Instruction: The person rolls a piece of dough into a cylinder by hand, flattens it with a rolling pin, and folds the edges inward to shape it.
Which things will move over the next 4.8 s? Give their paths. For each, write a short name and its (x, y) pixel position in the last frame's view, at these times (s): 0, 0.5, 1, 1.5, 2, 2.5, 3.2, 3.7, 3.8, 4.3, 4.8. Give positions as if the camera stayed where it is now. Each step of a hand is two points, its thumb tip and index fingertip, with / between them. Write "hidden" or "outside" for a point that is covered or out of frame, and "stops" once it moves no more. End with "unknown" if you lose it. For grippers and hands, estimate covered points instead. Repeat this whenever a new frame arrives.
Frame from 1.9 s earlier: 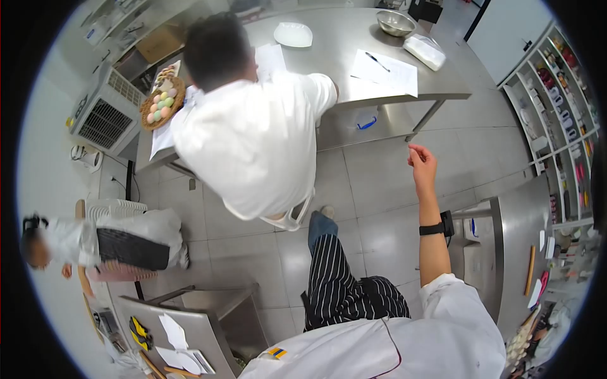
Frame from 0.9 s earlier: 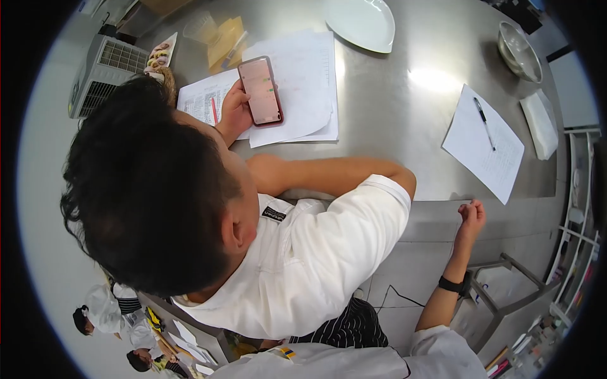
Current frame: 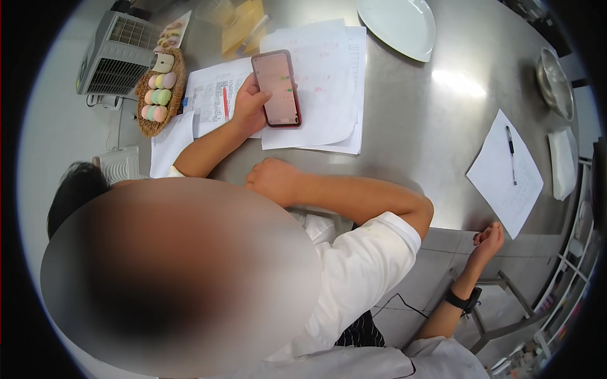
left hand: (270, 94)/(276, 70) (271, 95)/(276, 69) (266, 99)/(277, 68) (263, 97)/(278, 66) (269, 94)/(279, 68) (269, 289)/(272, 282) outside outside outside outside outside
right hand: (497, 222)/(489, 228) (497, 220)/(490, 228) (497, 221)/(490, 227) (498, 220)/(491, 228) (490, 218)/(489, 223) (494, 248)/(494, 252) (448, 335)/(445, 338) (257, 376)/(261, 376) (255, 376)/(258, 375) outside outside

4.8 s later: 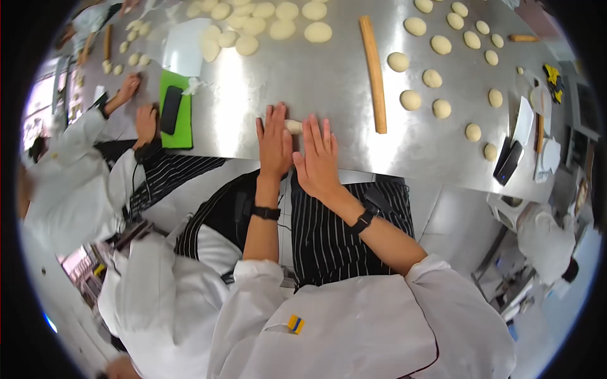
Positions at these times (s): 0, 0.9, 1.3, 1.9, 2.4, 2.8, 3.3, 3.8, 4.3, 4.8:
elongated tapered dough piece: (292, 126) (294, 133) (289, 128) (294, 120) (297, 114) (296, 120) (296, 108) (298, 108) (302, 131) (303, 127)
left hand: (286, 130)/(278, 107) (292, 135)/(290, 114) (288, 147)/(286, 119) (295, 139)/(294, 112) (294, 123)/(291, 100) (287, 129)/(284, 106) (291, 109)/(293, 87) (294, 113)/(293, 92) (293, 137)/(293, 114) (291, 136)/(288, 113)
right hand: (297, 151)/(306, 122) (289, 135)/(301, 114) (285, 140)/(298, 116) (291, 135)/(299, 111) (295, 119)/(308, 93) (304, 121)/(313, 96) (293, 113)/(305, 88) (296, 116)/(308, 91) (302, 135)/(313, 110) (310, 134)/(319, 109)

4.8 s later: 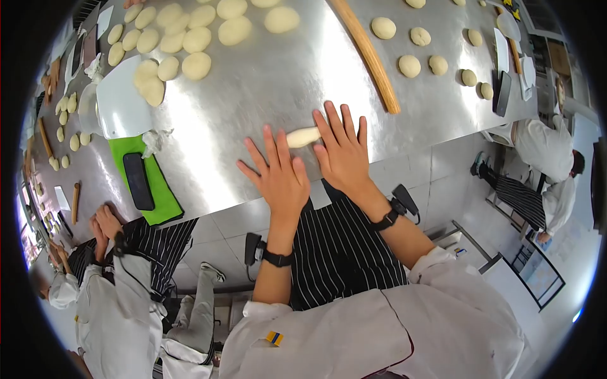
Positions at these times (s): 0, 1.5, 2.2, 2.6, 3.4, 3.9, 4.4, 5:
elongated tapered dough piece: (303, 137) (302, 118) (305, 123) (311, 111) (307, 123) (306, 119) (302, 103) (304, 119)
left hand: (294, 153)/(278, 128) (307, 129)/(285, 101) (300, 136)/(276, 111) (314, 126)/(295, 93) (315, 142)/(298, 109) (311, 135)/(292, 106) (298, 116)/(279, 88) (295, 134)/(275, 107)
right hand: (315, 142)/(314, 109) (302, 133)/(306, 97) (314, 139)/(323, 102) (311, 129)/(316, 92) (308, 143)/(308, 109) (307, 134)/(307, 100) (307, 114)/(312, 79) (314, 126)/(321, 89)

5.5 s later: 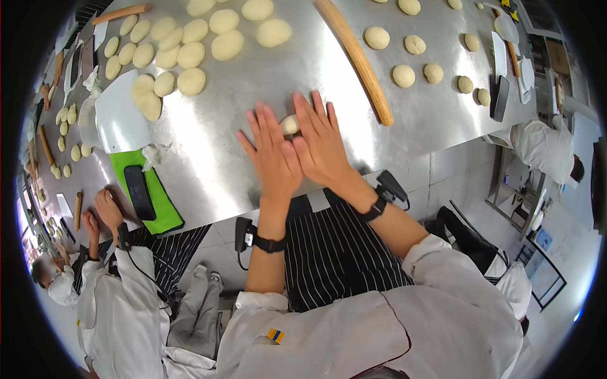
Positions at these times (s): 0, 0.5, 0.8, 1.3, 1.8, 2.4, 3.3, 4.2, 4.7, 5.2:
elongated tapered dough piece: (290, 124) (301, 145) (302, 138) (302, 128) (300, 127) (298, 119) (305, 139) (297, 120) (299, 125) (298, 141)
left hand: (286, 137)/(264, 105) (311, 163)/(296, 133) (305, 150)/(289, 122) (297, 141)/(279, 114) (289, 151)/(270, 123) (304, 123)/(288, 96) (308, 152)/(291, 125) (288, 129)/(267, 102) (282, 143)/(260, 117) (312, 158)/(296, 128)
right hand: (292, 139)/(296, 98) (303, 161)/(301, 128) (304, 154)/(305, 121) (305, 130)/(308, 95) (314, 132)/(319, 96) (299, 129)/(296, 96) (312, 150)/(313, 116) (309, 120)/(316, 84) (318, 125)/(326, 89) (301, 151)/(301, 117)

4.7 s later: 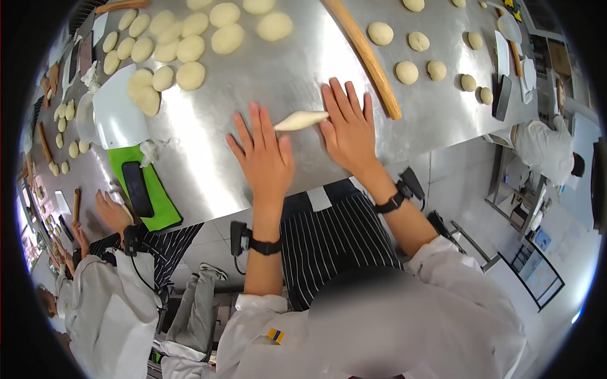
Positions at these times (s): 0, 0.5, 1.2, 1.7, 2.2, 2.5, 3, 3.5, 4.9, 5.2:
elongated tapered dough piece: (300, 120) (299, 136) (302, 118) (301, 121) (298, 116) (301, 117) (303, 114) (305, 119) (287, 126) (205, 122)
left hand: (283, 139)/(261, 112) (313, 154)/(297, 123) (299, 135)/(282, 106) (289, 130)/(274, 99) (286, 142)/(268, 111) (294, 141)/(275, 110) (302, 134)/(280, 104) (297, 142)/(276, 116) (268, 139)/(267, 127) (198, 139)/(195, 122)
right hand: (319, 121)/(328, 84) (302, 147)/(302, 112) (305, 126)/(310, 91) (311, 125)/(318, 90) (312, 113)/(321, 77) (312, 133)/(319, 95) (314, 135)/(322, 98) (318, 133)/(330, 98) (290, 139)/(282, 118) (215, 128)/(196, 115)

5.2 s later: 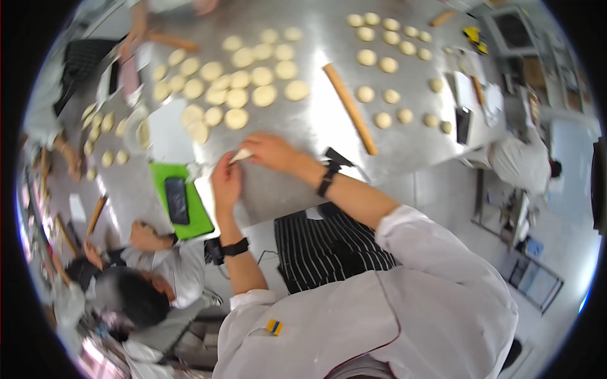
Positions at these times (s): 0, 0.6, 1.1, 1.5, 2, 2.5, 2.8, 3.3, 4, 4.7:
round dough piece: (382, 120) (378, 120) (357, 137) (339, 152) (316, 171) stops
wooden rolling pin: (351, 108) (351, 108) (351, 108) (346, 103) (374, 116) (373, 132) (379, 135) (367, 145) (324, 172) (316, 154)
left hand: (234, 166)/(232, 153) (346, 135)/(352, 125) (339, 151)/(341, 150) (320, 163)/(318, 162) (318, 147)/(308, 126) (333, 145)/(319, 122) (325, 150)/(309, 130) (327, 143)/(308, 124) (294, 175)/(291, 171) (284, 148)/(277, 143)
right hand: (253, 158)/(241, 147) (374, 124)/(381, 113) (354, 166)/(355, 146) (349, 140)/(354, 122) (378, 153)/(383, 149) (380, 168)/(384, 163) (383, 173)/(386, 170) (378, 177)/(383, 173) (340, 177)/(345, 159) (330, 143)/(339, 132)

